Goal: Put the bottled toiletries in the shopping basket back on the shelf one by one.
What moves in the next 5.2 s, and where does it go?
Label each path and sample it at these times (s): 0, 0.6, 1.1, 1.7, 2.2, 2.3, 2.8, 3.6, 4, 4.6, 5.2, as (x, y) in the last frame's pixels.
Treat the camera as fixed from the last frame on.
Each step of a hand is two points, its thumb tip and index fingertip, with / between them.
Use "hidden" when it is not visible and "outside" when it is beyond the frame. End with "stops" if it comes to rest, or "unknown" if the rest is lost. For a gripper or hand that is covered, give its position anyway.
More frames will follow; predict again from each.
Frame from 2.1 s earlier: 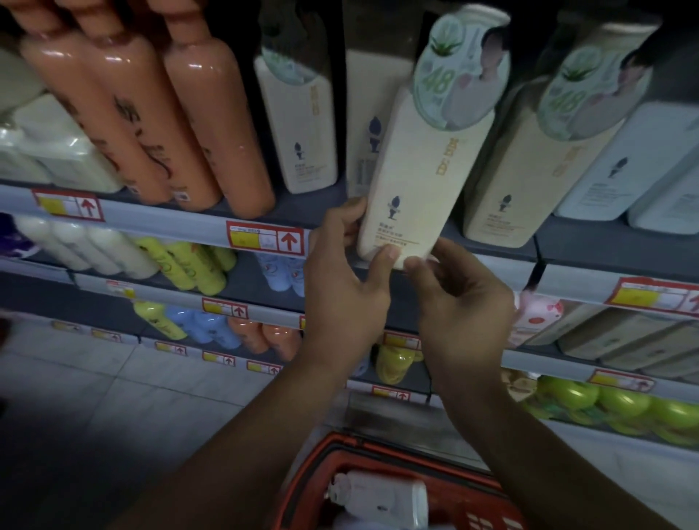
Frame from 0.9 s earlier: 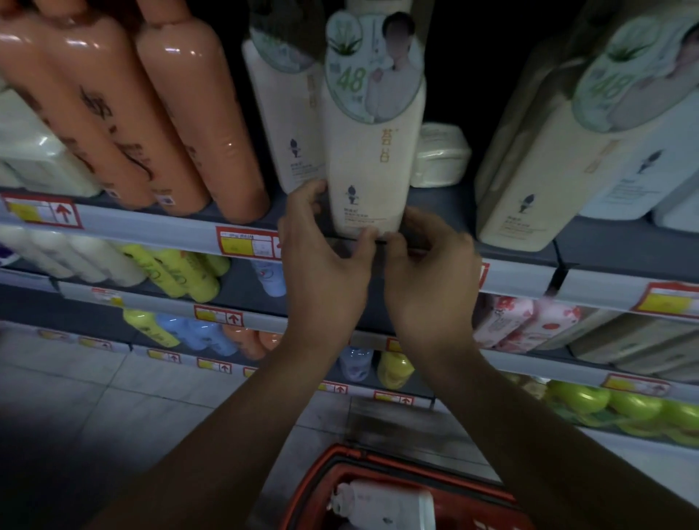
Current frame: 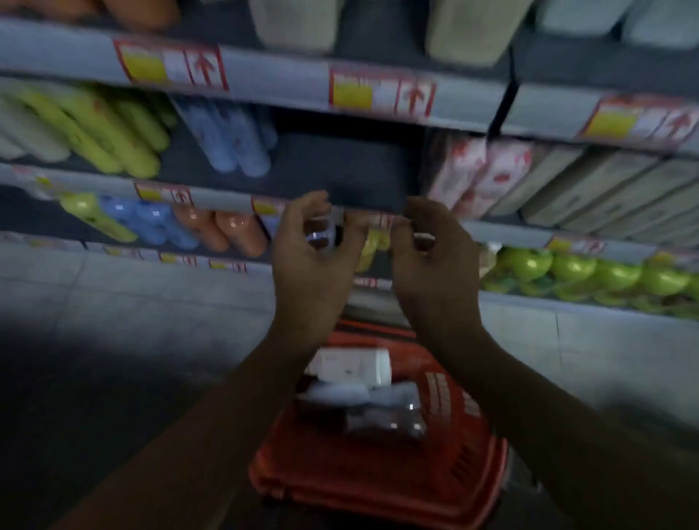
pale green pump bottle with round tag: (347, 366) (347, 366) (353, 368) (401, 416) (392, 456) (408, 501) hidden hidden hidden outside outside
left hand: (358, 221)/(329, 197) (354, 410)/(343, 395) (355, 395)/(347, 388) (393, 429)/(392, 414) (374, 486)/(377, 441) outside/(388, 485) unknown
right hand: (404, 217)/(405, 202) (410, 423)/(415, 403) (361, 364)/(369, 367) (415, 466)/(405, 441) (418, 478)/(399, 439) (422, 505)/(402, 453) unknown

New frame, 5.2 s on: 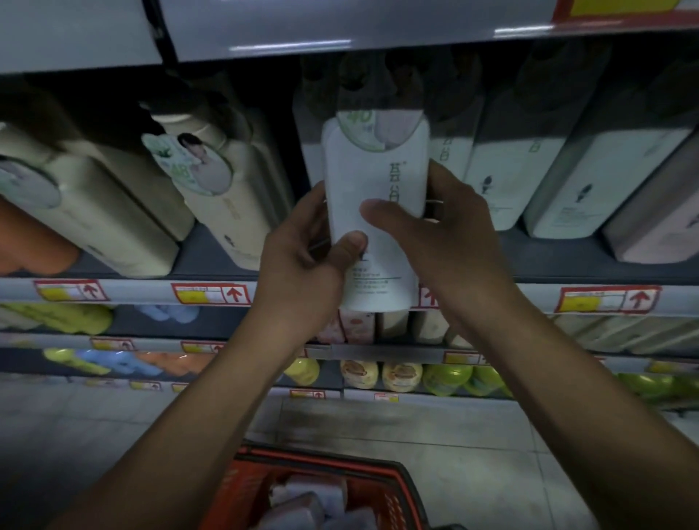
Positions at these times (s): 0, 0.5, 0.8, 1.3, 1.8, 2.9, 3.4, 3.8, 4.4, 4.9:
pale green pump bottle with round tag: (377, 197) (348, 174) (354, 179) (353, 174) (350, 175) hidden hidden hidden hidden hidden
light blue pump bottle with round tag: (291, 514) (291, 514) (291, 514) (291, 514) (291, 514) (291, 514) (282, 527) outside outside outside
left hand: (349, 239)/(339, 185) (330, 225)/(316, 168) (341, 233)/(315, 181) (351, 249)/(326, 198) (346, 246)/(319, 197) outside outside/(281, 529) (285, 528)/(302, 520) outside outside
right hand: (372, 206)/(380, 177) (347, 198)/(369, 149) (357, 226)/(394, 172) (367, 230)/(381, 203) (361, 234)/(382, 210) outside/(340, 517) outside/(304, 505) outside outside outside

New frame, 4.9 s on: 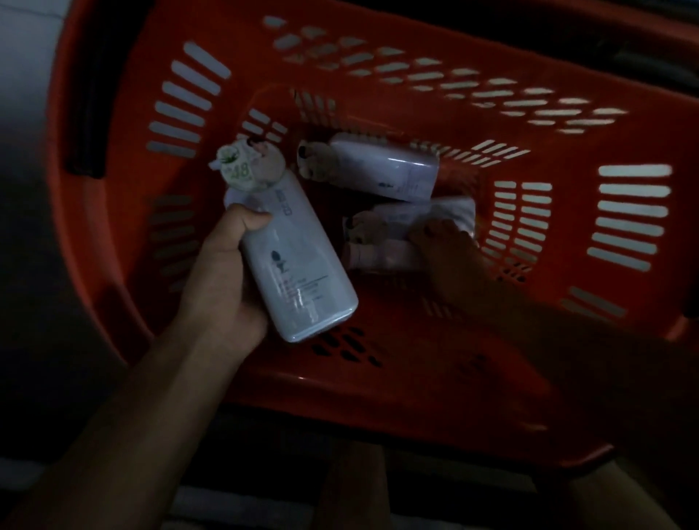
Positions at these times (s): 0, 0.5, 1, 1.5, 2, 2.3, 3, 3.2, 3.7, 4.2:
light blue pump bottle with round tag: (291, 251) (357, 250) hidden hidden hidden hidden hidden hidden hidden hidden
left hand: (275, 213)/(291, 210) (363, 151)/(373, 163) unknown
right hand: (421, 261)/(413, 238) (566, 259)/(511, 213) unknown

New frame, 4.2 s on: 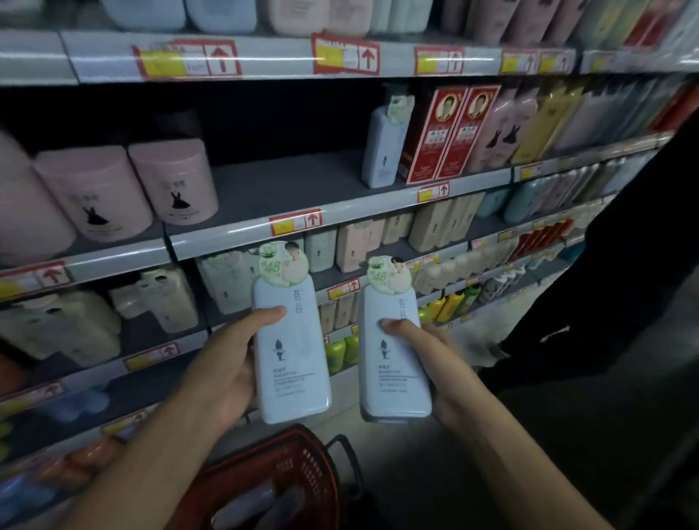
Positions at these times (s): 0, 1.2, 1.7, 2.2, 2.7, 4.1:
light blue pump bottle with round tag: (289, 341) (318, 282) (319, 269) (337, 210) (338, 158) (354, 142)
light blue pump bottle with round tag: (391, 348) (416, 278) (423, 267) (438, 264) (425, 187) (353, 166)
left hand: (285, 316)/(295, 309) (314, 249)/(319, 249) (315, 240)/(323, 239) (344, 191)/(336, 181) (343, 145)/(334, 136) (348, 198)/(334, 177)
right hand: (379, 328)/(386, 326) (410, 265)/(402, 260) (420, 253)/(412, 251) (437, 254)/(429, 248) (427, 185)/(419, 171) (358, 164)/(345, 154)

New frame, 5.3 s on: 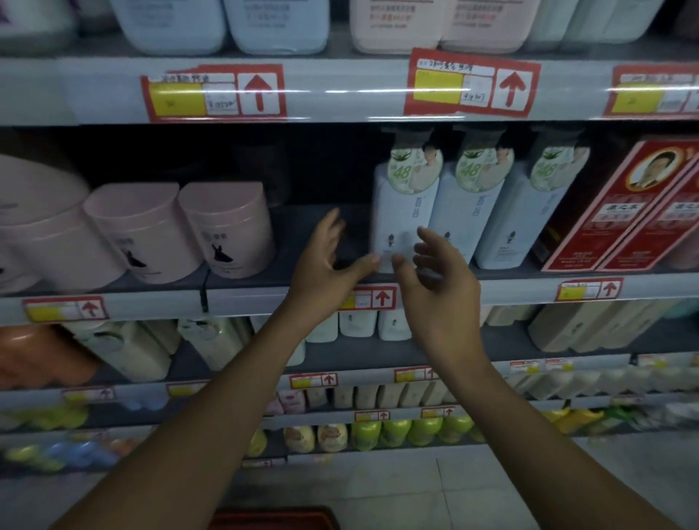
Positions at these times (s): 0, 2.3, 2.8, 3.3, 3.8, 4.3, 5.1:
light blue pump bottle with round tag: hidden outside outside outside outside outside (255, 482)
left hand: (382, 259)/(341, 208) outside outside outside outside outside (274, 445)/(294, 402)
right hand: (401, 253)/(421, 225) outside unknown

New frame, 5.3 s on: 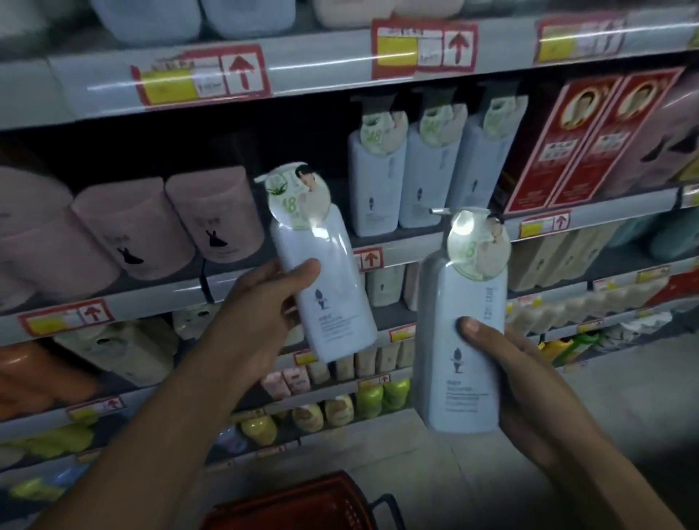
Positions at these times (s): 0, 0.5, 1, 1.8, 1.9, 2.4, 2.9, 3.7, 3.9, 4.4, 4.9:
light blue pump bottle with round tag: (322, 275) (315, 174) (329, 180) (318, 175) stops
light blue pump bottle with round tag: (464, 333) (478, 278) (493, 286) (374, 308) (334, 292) (250, 208) (256, 199) (258, 187) stops
left hand: (316, 269)/(322, 254) (310, 186)/(296, 168) (319, 189)/(314, 160) (303, 278)/(298, 245) (299, 287)/(293, 254) (258, 233)/(232, 194) (262, 219)/(235, 185) (245, 198)/(243, 176) (251, 205)/(238, 175) (269, 234)/(225, 193) (272, 223)/(232, 193)
right hand: (450, 335)/(443, 314) (474, 287)/(454, 272) (493, 313)/(452, 282) (386, 315)/(369, 288) (346, 300)/(334, 274) (261, 224)/(265, 194) (276, 215)/(292, 167) (265, 211)/(300, 166) (265, 211)/(302, 168) (266, 216)/(296, 179) (264, 220)/(296, 180)

